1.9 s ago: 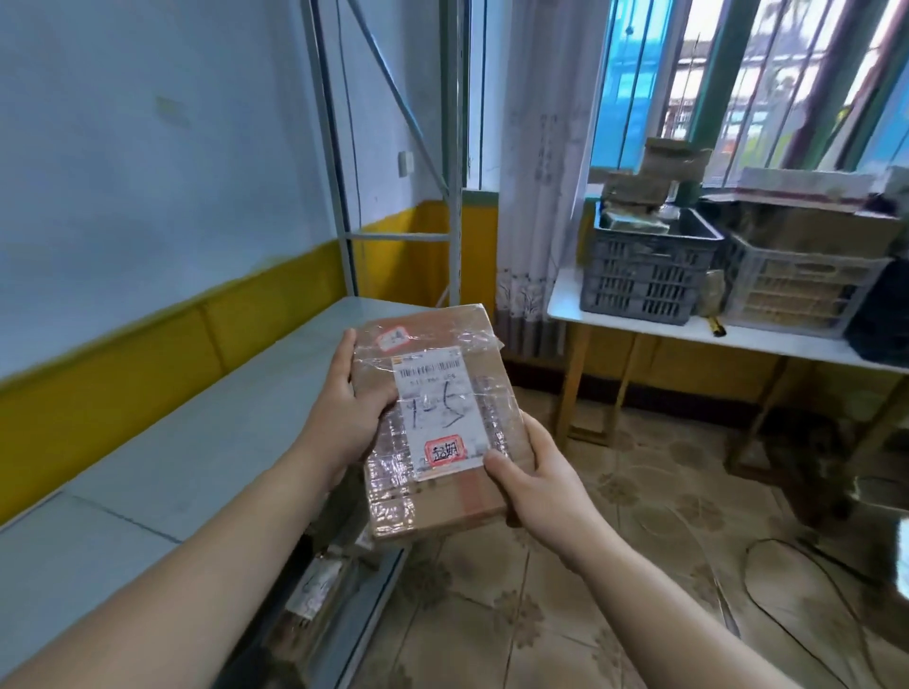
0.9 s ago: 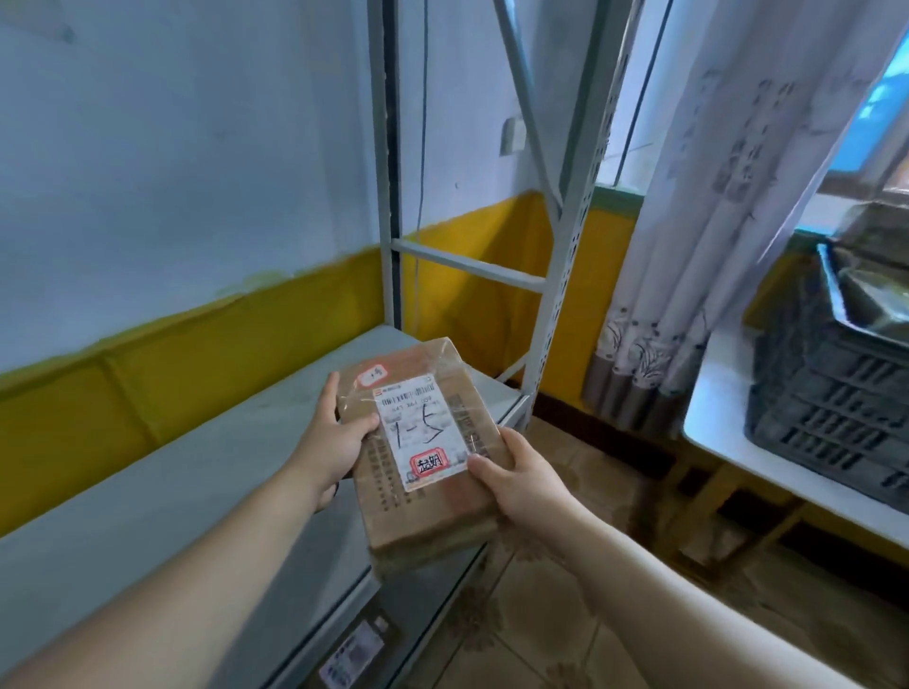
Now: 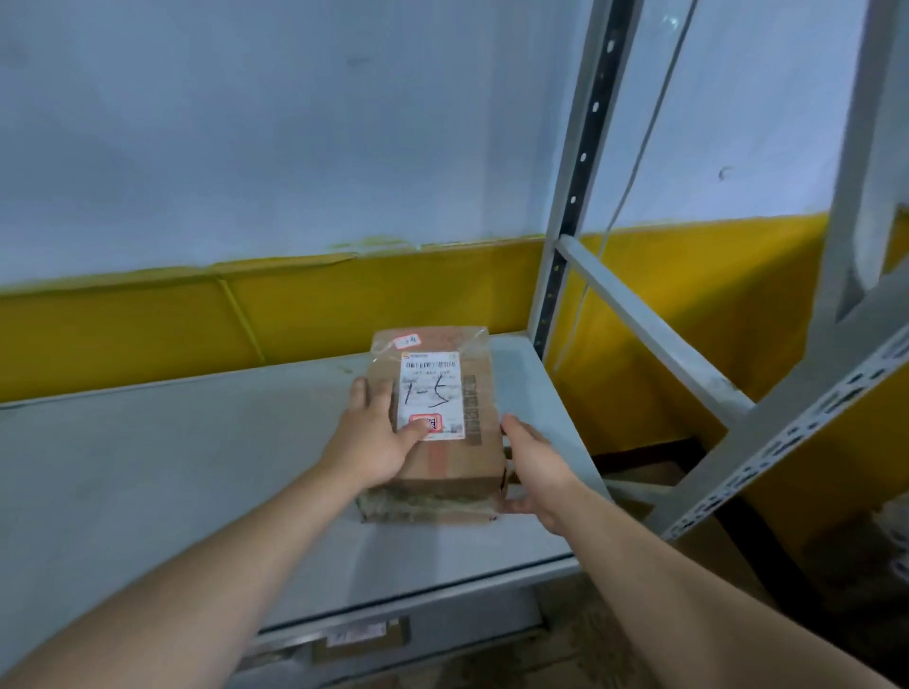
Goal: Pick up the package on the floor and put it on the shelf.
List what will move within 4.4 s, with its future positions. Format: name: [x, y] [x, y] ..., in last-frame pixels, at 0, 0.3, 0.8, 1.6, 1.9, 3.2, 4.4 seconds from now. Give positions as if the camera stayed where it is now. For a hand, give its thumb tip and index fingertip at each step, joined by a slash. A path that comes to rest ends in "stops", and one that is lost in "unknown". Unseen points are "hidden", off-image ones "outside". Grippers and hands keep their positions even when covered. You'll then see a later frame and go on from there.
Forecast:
large taped cardboard box marked 1-5: [430, 422] [434, 397] [450, 382] [462, 349] [463, 346] [481, 367] hidden
left hand: [426, 418]/[390, 373] [419, 382]/[415, 349] [454, 420]/[445, 356] [450, 388]/[457, 328] [453, 381]/[459, 325] [330, 484]/[325, 411] unknown
right hand: [503, 417]/[491, 429] [517, 475]/[532, 450] [512, 501]/[524, 456] [511, 504]/[524, 456] [511, 504]/[525, 457] [462, 472]/[477, 437] unknown

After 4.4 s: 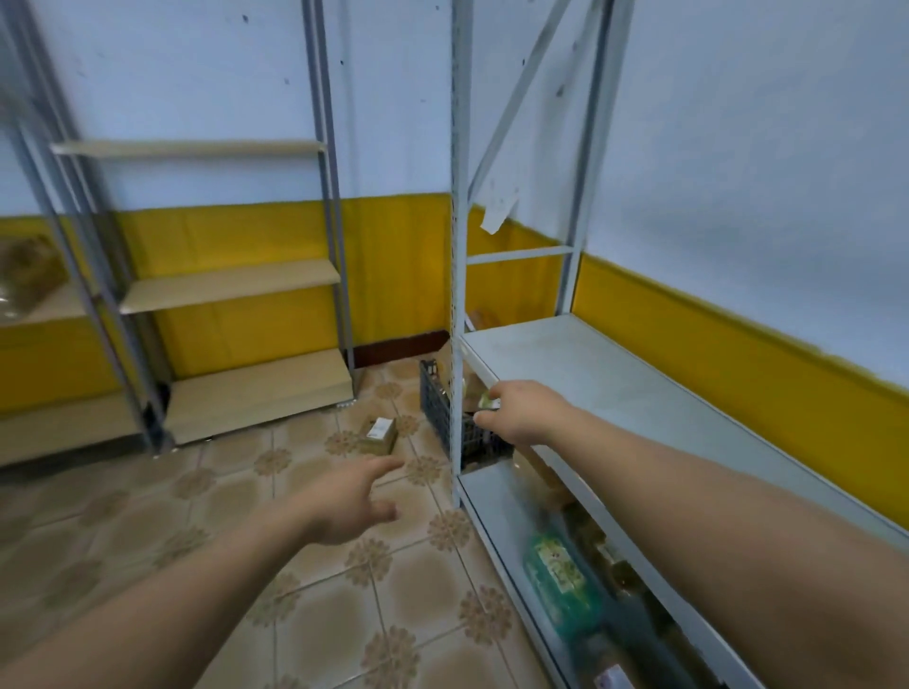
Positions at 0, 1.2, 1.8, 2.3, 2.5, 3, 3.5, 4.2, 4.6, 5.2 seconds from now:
small taped cardboard box marked 1-6: [378, 435] [378, 435] [378, 435] [378, 435] [375, 435] [384, 427] [392, 362] [425, 339] [431, 348] [429, 352]
narrow cardboard box with green print: hidden [520, 441] [520, 441] [520, 441] [520, 441] [520, 441] [520, 441] [520, 441] [510, 432] [506, 427]
left hand: [402, 505]/[405, 452] [309, 339]/[314, 330] [327, 346]/[333, 346] [356, 414]/[354, 412] [366, 429]/[358, 423] [374, 419]/[375, 416] [382, 350]/[387, 344] [414, 330]/[419, 327] [420, 338]/[427, 333] [421, 342]/[427, 337]
right hand: [471, 412]/[490, 396] [364, 316]/[375, 324] [375, 337]/[386, 345] [387, 403]/[396, 409] [388, 420]/[395, 425] [393, 414]/[396, 415] [403, 355]/[405, 357] [445, 327]/[455, 332] [461, 354]/[479, 359] [460, 366]/[477, 367]

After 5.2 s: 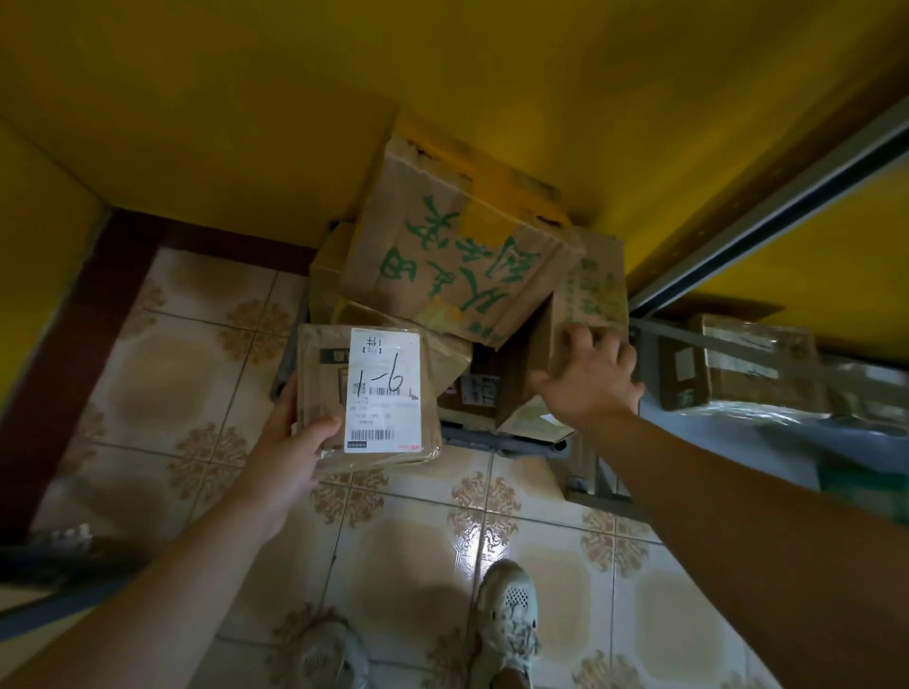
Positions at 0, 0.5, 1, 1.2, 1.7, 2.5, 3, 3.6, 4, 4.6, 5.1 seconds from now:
small taped cardboard box marked 1-6: [368, 396] [392, 388] [376, 407] [336, 450] [268, 583] [283, 557] [292, 540] [372, 475] [366, 477] [381, 499] outside
narrow cardboard box with green print: [571, 338] [567, 364] [539, 424] [532, 438] [430, 490] [369, 501] [385, 550] stops
flat brown mailer box marked 1-5: [476, 393] [476, 393] [476, 393] [476, 393] [476, 393] [476, 393] [476, 393] [482, 391] [468, 391] [510, 414] outside
left hand: [340, 415]/[316, 368] [360, 408]/[347, 365] [345, 428]/[331, 374] [303, 474]/[286, 407] [231, 623]/[205, 578] [261, 579]/[242, 550] [266, 565]/[238, 529] [356, 505]/[330, 477] [351, 505]/[329, 479] [354, 523]/[330, 492] outside
right hand: [532, 370]/[568, 329] [574, 379]/[606, 340] [546, 463]/[578, 410] [509, 517]/[552, 451] [439, 676]/[440, 592] [385, 586]/[377, 533] [437, 469]/[450, 430] [479, 408]/[512, 383] [484, 397]/[529, 375] [545, 409]/[598, 382] outside

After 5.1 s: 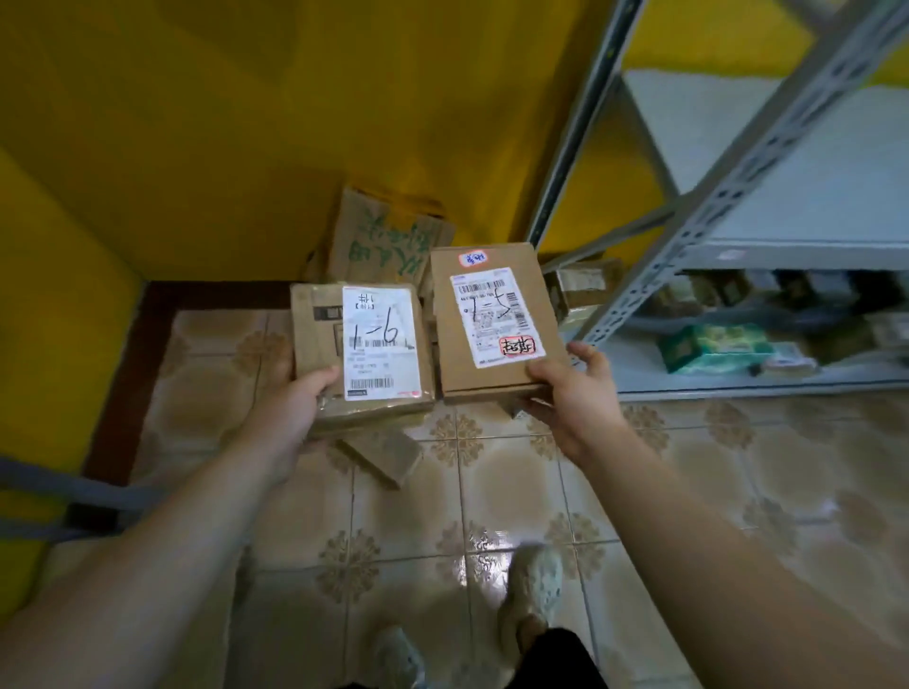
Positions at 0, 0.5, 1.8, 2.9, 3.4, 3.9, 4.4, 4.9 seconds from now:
small taped cardboard box marked 1-6: [361, 352] [699, 383] outside outside outside outside outside outside
flat brown mailer box marked 1-5: [496, 320] outside outside outside outside outside outside outside
left hand: [335, 367]/[338, 360] [606, 390]/[639, 323] outside outside outside outside outside outside
right hand: [530, 369]/[562, 344] outside outside outside outside outside outside outside

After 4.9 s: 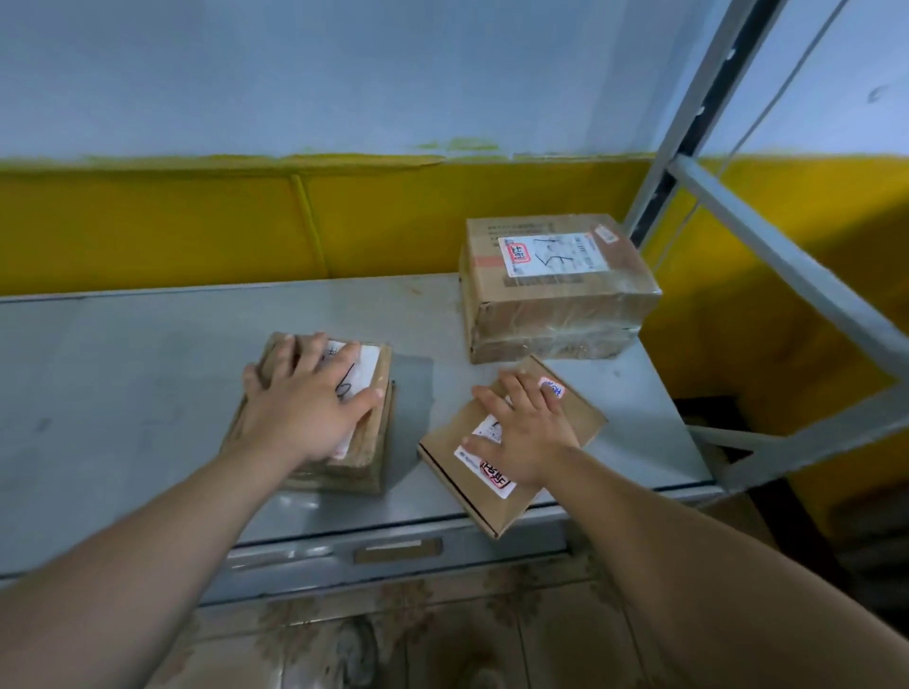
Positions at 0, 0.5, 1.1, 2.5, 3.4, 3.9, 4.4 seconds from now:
small taped cardboard box marked 1-6: [318, 413] [325, 416] [324, 415] outside outside outside outside
flat brown mailer box marked 1-5: [511, 445] [588, 451] [593, 426] [307, 539] hidden hidden hidden
left hand: [376, 384]/[353, 340] [374, 385]/[351, 342] [376, 385]/[353, 344] outside unknown
right hand: [465, 435]/[475, 381] [530, 432]/[557, 383] [535, 406]/[564, 366] outside outside outside outside

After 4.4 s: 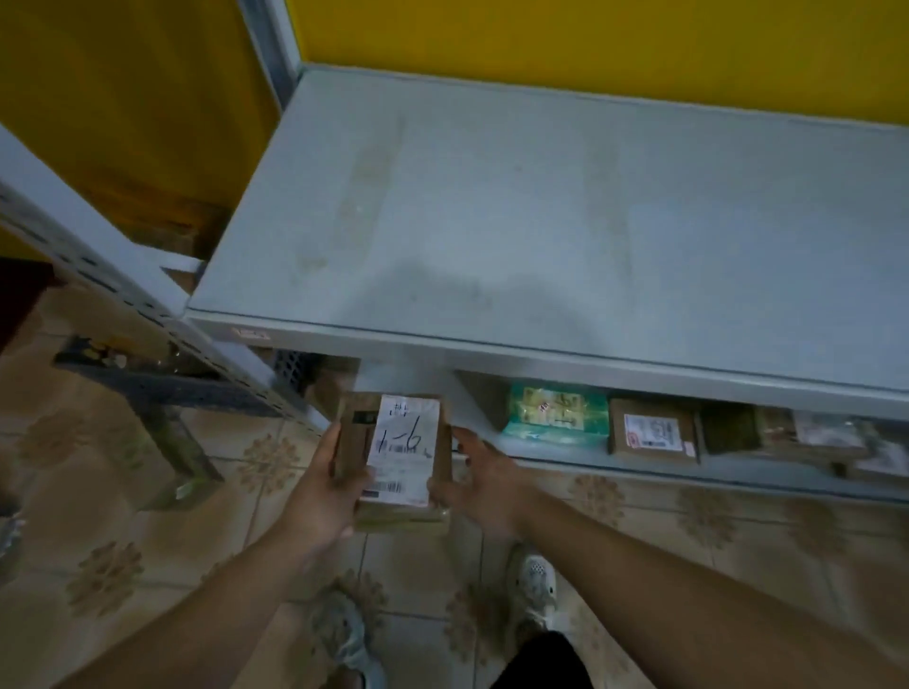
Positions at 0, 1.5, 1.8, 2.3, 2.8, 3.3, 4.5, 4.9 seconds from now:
small taped cardboard box marked 1-6: [393, 457] [408, 404] stops
left hand: [370, 472]/[362, 423] [401, 423]/[424, 388] [414, 432]/[423, 397] [422, 426]/[429, 392] [423, 433]/[426, 394] [388, 483]/[388, 411] outside outside
right hand: [423, 482]/[443, 424] [452, 435]/[475, 406] [450, 436]/[470, 406] [451, 435]/[470, 406] [450, 451]/[471, 424] [424, 515]/[460, 457] outside outside

